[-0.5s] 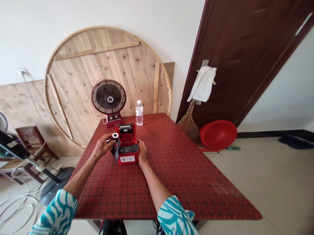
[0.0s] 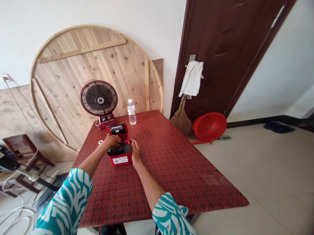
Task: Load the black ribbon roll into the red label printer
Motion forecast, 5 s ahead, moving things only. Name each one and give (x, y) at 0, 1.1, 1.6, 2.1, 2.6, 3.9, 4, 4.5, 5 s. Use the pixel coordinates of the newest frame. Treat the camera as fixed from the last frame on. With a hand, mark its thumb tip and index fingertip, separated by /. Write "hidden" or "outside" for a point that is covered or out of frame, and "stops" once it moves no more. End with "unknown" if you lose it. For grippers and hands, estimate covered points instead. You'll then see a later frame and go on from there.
black ribbon roll: (119, 142) hidden hidden hidden hidden hidden hidden hidden (119, 148)
left hand: (119, 146)/(122, 146) (120, 158)/(118, 149) (120, 157)/(115, 145) (115, 159)/(107, 144) (106, 151)/(108, 151) (109, 149)/(108, 151) stops
right hand: (132, 142)/(130, 140) (132, 126)/(129, 123) (133, 142)/(127, 141) (133, 147)/(128, 141) (132, 147)/(128, 143) (132, 150)/(129, 143) (132, 150)/(129, 143) (133, 149)/(129, 142) (142, 144)/(139, 141)

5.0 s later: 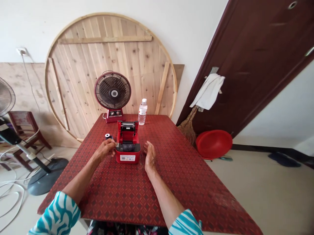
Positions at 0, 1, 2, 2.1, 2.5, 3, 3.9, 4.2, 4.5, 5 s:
black ribbon roll: (108, 137) (108, 137) (108, 137) (109, 135) (124, 133) hidden hidden hidden hidden hidden
black ribbon roll: (127, 144) (132, 137) (104, 146) stops
left hand: (118, 143)/(114, 144) (128, 137)/(132, 135) (109, 139)/(108, 139) (110, 137)/(109, 137) (122, 136)/(124, 131) (126, 141)/(129, 143) (121, 144)/(124, 143) (115, 142)/(119, 140) (117, 143)/(120, 142) (113, 141)/(114, 138)
right hand: (150, 145)/(146, 142) (145, 144)/(142, 141) (144, 144)/(141, 141) (144, 144)/(141, 141) (143, 144)/(140, 141) (142, 144)/(139, 140) (145, 133)/(138, 132) (143, 140)/(137, 136) (144, 142)/(138, 138) (146, 142)/(144, 138)

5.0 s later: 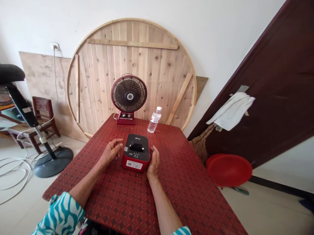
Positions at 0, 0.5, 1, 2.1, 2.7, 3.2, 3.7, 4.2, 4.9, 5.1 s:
black ribbon roll: hidden hidden hidden (140, 142) (139, 145) (138, 144) (123, 129) (120, 138) stops
black ribbon roll: (114, 146) (114, 146) (114, 146) (114, 146) (114, 146) (114, 146) (114, 146) (114, 146) (121, 139) (139, 141)
left hand: (123, 143)/(123, 140) (129, 147)/(126, 143) (129, 149)/(126, 146) (136, 142)/(137, 142) (136, 146)/(138, 147) (136, 148)/(140, 147) (122, 130)/(122, 126) (118, 140)/(118, 134) (120, 143)/(121, 137) (133, 142)/(138, 137)
right hand: (156, 152)/(153, 146) (152, 151)/(148, 146) (151, 152)/(147, 148) stops

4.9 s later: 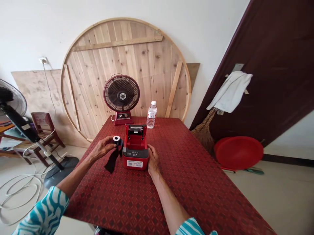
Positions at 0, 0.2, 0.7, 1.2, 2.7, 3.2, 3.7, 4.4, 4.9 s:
black ribbon roll: (116, 142) (136, 140) (136, 144) hidden hidden hidden hidden (135, 147) (135, 146)
left hand: (117, 146)/(118, 140) (130, 143)/(134, 136) (134, 147)/(138, 147) (130, 152)/(134, 151) (122, 146)/(123, 144) (125, 148)/(125, 142) (124, 149)/(125, 143) (125, 150)/(125, 144) (134, 142)/(138, 143)

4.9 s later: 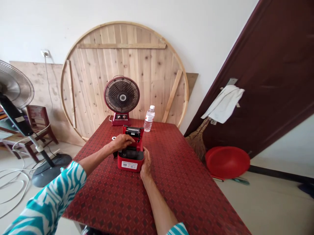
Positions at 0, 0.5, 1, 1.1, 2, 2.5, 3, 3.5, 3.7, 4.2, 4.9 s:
black ribbon roll: (114, 139) (114, 139) (114, 139) (114, 139) (114, 135) (132, 144) (132, 147) hidden hidden hidden hidden
black ribbon roll: (130, 148) (132, 146) (108, 137) (105, 145) stops
left hand: (130, 143)/(134, 144) (131, 150)/(135, 149) (109, 138)/(110, 132) (107, 146)/(106, 141) (114, 136)/(113, 134) (132, 147)/(134, 144) (134, 146)/(136, 147) (128, 161)/(130, 154) (128, 163)/(130, 155) (123, 156)/(124, 146) (115, 146)/(118, 142)
right hand: (145, 151)/(142, 147) (145, 151)/(142, 147) (145, 151)/(142, 148) (145, 151)/(142, 148) (144, 151)/(142, 147) (144, 151)/(142, 147) (144, 151)/(141, 146) (147, 143)/(145, 139) (147, 132)/(145, 127) (147, 146)/(141, 143) (150, 149)/(145, 144)

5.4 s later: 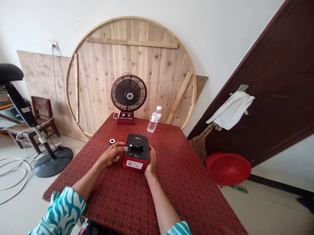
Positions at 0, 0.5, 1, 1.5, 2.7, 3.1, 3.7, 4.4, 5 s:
black ribbon roll: hidden hidden (137, 141) (137, 143) (137, 142) (139, 143) (119, 133) (121, 136) (121, 136)
black ribbon roll: (112, 142) (112, 142) (112, 142) (112, 142) (112, 142) (112, 142) (112, 142) (112, 142) (133, 139)
left hand: (127, 147)/(125, 145) (126, 149)/(125, 146) (126, 149)/(125, 145) (134, 140)/(130, 142) (135, 146)/(137, 147) (136, 147)/(139, 145) (118, 134)/(119, 130) (111, 141)/(112, 136) (131, 143)/(132, 135)

